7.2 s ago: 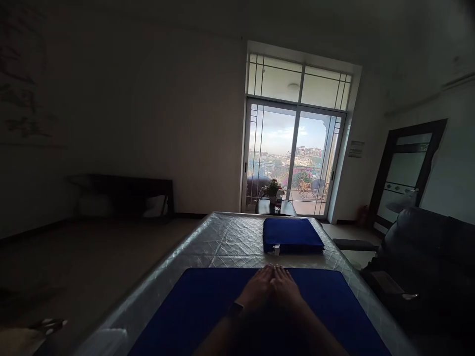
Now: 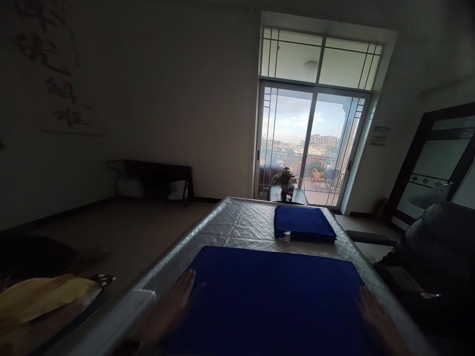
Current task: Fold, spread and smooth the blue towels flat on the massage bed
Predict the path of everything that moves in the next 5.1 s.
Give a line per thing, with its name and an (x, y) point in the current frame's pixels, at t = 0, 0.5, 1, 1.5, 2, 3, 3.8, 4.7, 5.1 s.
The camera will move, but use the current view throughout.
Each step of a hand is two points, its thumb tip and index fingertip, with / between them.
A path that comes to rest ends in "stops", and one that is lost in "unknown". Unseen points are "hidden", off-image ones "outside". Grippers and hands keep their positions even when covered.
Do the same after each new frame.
left hand: (197, 291)/(194, 275) (267, 270)/(264, 258) (210, 261)/(217, 252) (214, 258)/(211, 248) (215, 258)/(211, 248) (211, 261)/(213, 250) (212, 262)/(213, 250) (212, 262)/(214, 250) (230, 257)/(231, 248)
right hand: (360, 312)/(354, 297) (291, 274)/(294, 261) (340, 277)/(333, 268) (343, 276)/(338, 267) (345, 277)/(337, 269) (343, 275)/(338, 267) (344, 278)/(337, 267) (344, 277)/(337, 267) (326, 270)/(321, 263)

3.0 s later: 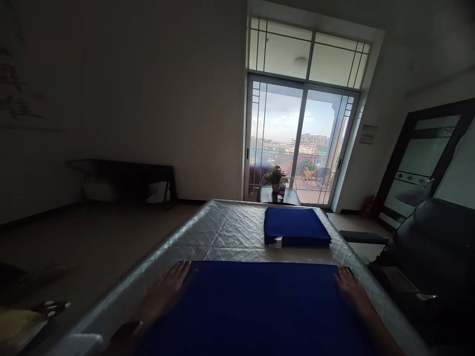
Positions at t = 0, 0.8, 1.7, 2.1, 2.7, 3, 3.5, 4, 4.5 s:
left hand: (187, 280)/(191, 265) (188, 281)/(191, 265) (188, 281)/(192, 265) (211, 274)/(212, 262) (260, 283)/(263, 271) (204, 279)/(215, 266) (194, 269)/(189, 259) (192, 270)/(185, 260) (216, 261)/(209, 253)
right hand: (341, 283)/(335, 273) (342, 286)/(334, 274) (342, 287)/(334, 274) (324, 281)/(317, 272) (283, 281)/(286, 267) (335, 284)/(328, 274) (344, 279)/(345, 268) (344, 278)/(345, 268) (318, 276)/(311, 261)

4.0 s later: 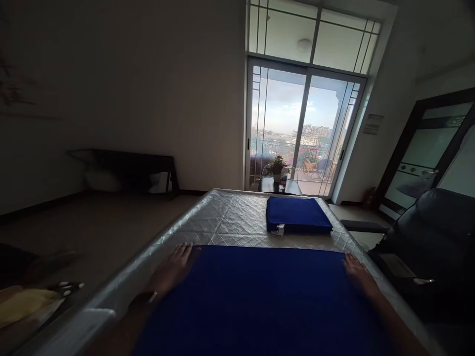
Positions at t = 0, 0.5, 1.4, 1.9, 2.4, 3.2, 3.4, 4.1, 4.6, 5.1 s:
left hand: (198, 254)/(190, 245) (221, 246)/(213, 238) (262, 264)/(259, 251) (200, 255)/(196, 245) (196, 252)/(187, 244) (277, 273)/(273, 259) (270, 273)/(264, 258) (196, 269)/(191, 256) (210, 269)/(211, 253) (262, 265)/(261, 253)
right hand: (345, 264)/(346, 255) (320, 261)/(313, 247) (282, 261)/(286, 250) (339, 266)/(333, 258) (339, 262)/(342, 253) (273, 273)/(274, 258) (280, 270)/(285, 256) (342, 271)/(345, 260) (337, 270)/(339, 258) (277, 263)/(279, 252)

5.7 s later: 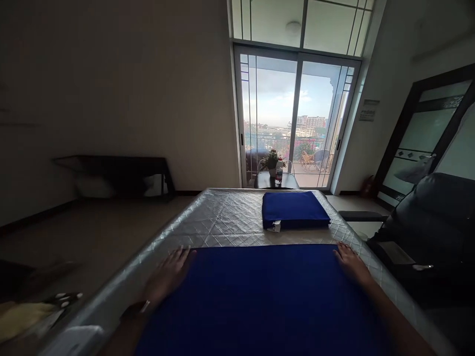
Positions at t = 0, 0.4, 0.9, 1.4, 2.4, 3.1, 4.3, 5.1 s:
left hand: (191, 257)/(188, 248) (191, 253)/(189, 243) (270, 277)/(268, 260) (192, 283)/(194, 264) (270, 295)/(267, 272) (178, 320)/(194, 293) (141, 337)/(172, 310) outside/(151, 327)

